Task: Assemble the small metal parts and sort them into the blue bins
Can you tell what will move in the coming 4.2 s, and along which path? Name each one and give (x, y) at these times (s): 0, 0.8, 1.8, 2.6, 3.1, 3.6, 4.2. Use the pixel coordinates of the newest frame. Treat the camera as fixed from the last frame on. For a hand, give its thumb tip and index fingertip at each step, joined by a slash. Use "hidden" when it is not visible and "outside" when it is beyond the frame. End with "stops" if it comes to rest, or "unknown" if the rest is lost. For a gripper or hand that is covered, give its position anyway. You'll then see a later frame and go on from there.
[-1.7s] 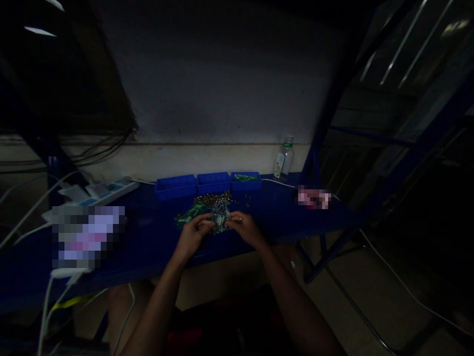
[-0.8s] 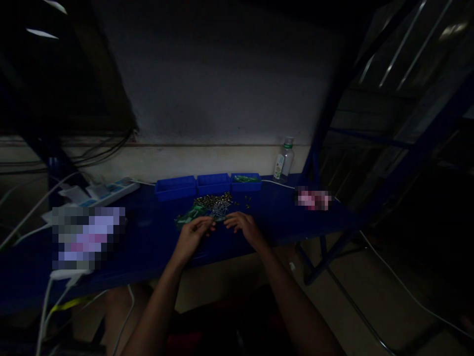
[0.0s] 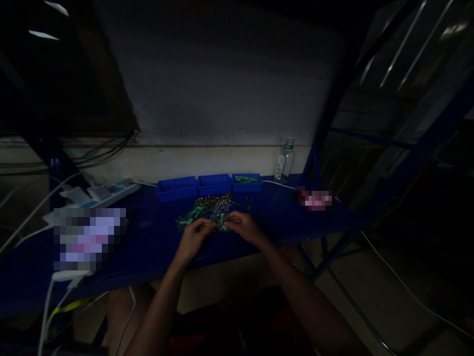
bunch of small green strips: (220, 223) (243, 181) hidden hidden hidden hidden hidden
bunch of small green strips: (197, 212) (197, 212) (197, 212) (196, 210) (207, 216) (220, 224) (221, 227)
left hand: (216, 225)/(215, 227) (216, 226)/(219, 225) (208, 224)/(209, 222) (195, 219)/(197, 219) (201, 222)/(203, 221) (216, 225)/(217, 225) (217, 226)/(219, 224)
right hand: (226, 223)/(225, 221) (247, 179)/(250, 182) (210, 223)/(214, 217) (192, 216)/(199, 207) (203, 201)/(201, 199) (227, 225)/(223, 220) (224, 227)/(220, 219)

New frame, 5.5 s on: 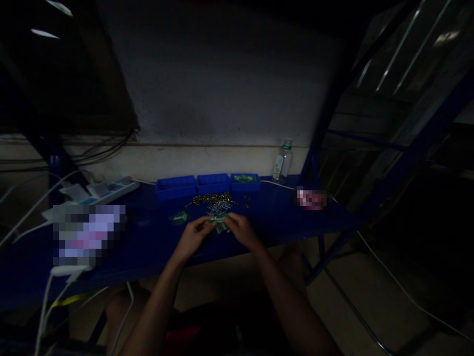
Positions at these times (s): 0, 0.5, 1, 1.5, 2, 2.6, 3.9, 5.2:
left hand: (216, 224)/(218, 221) (211, 220)/(213, 221) (209, 218)/(213, 219) (215, 223)/(211, 221) (215, 226)/(214, 224) (218, 227)/(223, 227) (215, 224)/(215, 228) (219, 222)/(217, 229)
right hand: (226, 219)/(225, 225) (227, 216)/(226, 223) (232, 211)/(223, 216) (227, 220)/(227, 216) (222, 221)/(221, 222) (221, 225)/(220, 227) (226, 220)/(223, 218) (230, 216)/(230, 215)

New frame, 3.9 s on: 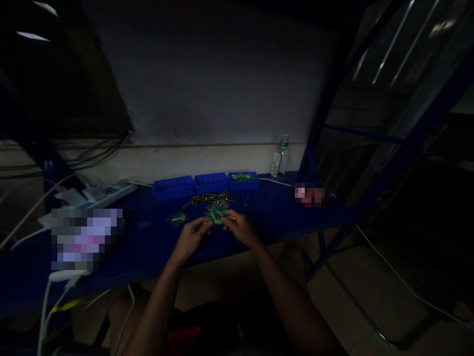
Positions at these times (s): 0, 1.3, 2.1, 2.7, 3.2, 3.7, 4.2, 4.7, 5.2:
left hand: (213, 224)/(213, 228) (216, 222)/(215, 229) (212, 223)/(213, 224) (214, 224)/(217, 222) (211, 223)/(212, 226) (205, 220)/(210, 217) (211, 222)/(211, 217) (212, 224)/(213, 222) (209, 221)/(210, 215)
right hand: (223, 219)/(221, 217) (228, 216)/(228, 214) (224, 218)/(226, 213) (220, 223)/(218, 225) (222, 220)/(223, 219) (231, 210)/(220, 214) (224, 220)/(225, 211) (218, 224)/(219, 217) (222, 221)/(221, 223)

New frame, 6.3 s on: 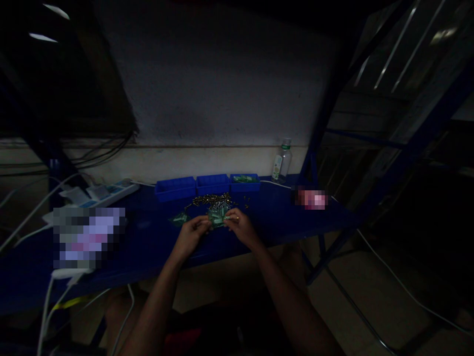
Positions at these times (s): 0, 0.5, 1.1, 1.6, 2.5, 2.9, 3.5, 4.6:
right hand: (225, 221)/(226, 217) (224, 220)/(225, 218) (224, 222)/(222, 219) (223, 221)/(222, 221) (223, 223)/(221, 218) (225, 221)/(226, 218) (216, 229)/(217, 221) (225, 218)/(220, 216)

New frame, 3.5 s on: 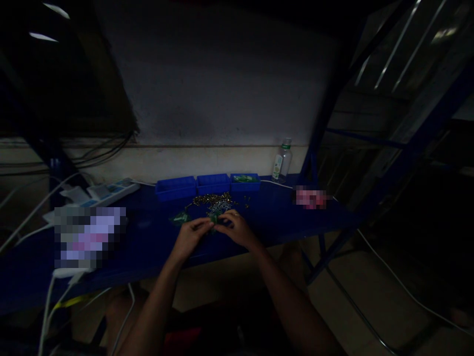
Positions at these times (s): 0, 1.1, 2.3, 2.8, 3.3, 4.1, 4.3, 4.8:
bunch of small green strips: (215, 219) (216, 219) (236, 180) hidden hidden hidden hidden hidden
left hand: (214, 225)/(214, 223) (211, 222)/(211, 219) (212, 222)/(215, 221) (212, 222)/(215, 221) (212, 222)/(216, 221) (198, 218)/(200, 217) (180, 217)/(181, 214) (184, 222)/(184, 222)
right hand: (216, 229)/(218, 220) (225, 218)/(220, 216) (237, 183)/(238, 183) (236, 187)/(237, 183) (223, 208)/(224, 204) (200, 221)/(196, 211) (196, 225)/(198, 218) (212, 218)/(210, 213)

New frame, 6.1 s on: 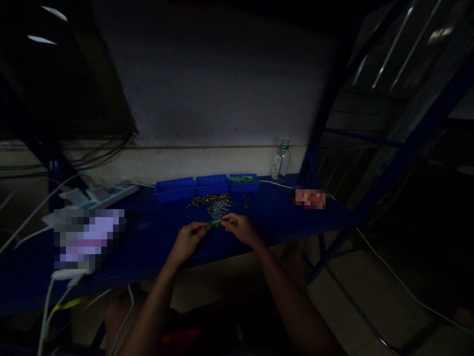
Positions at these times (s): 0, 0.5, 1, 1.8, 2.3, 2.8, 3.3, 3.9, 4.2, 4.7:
left hand: (211, 228)/(213, 227) (198, 225)/(200, 226) (209, 220)/(211, 219) (211, 224)/(212, 228) (213, 226)/(214, 226) (212, 228)/(212, 233) stops
right hand: (223, 223)/(222, 220) (223, 225)/(222, 226) (225, 222)/(224, 222) (223, 225)/(223, 224) (225, 223)/(223, 224) (225, 223)/(224, 224) (227, 221)/(226, 224) (227, 221)/(227, 223) (229, 214)/(225, 221) (223, 227)/(224, 224)

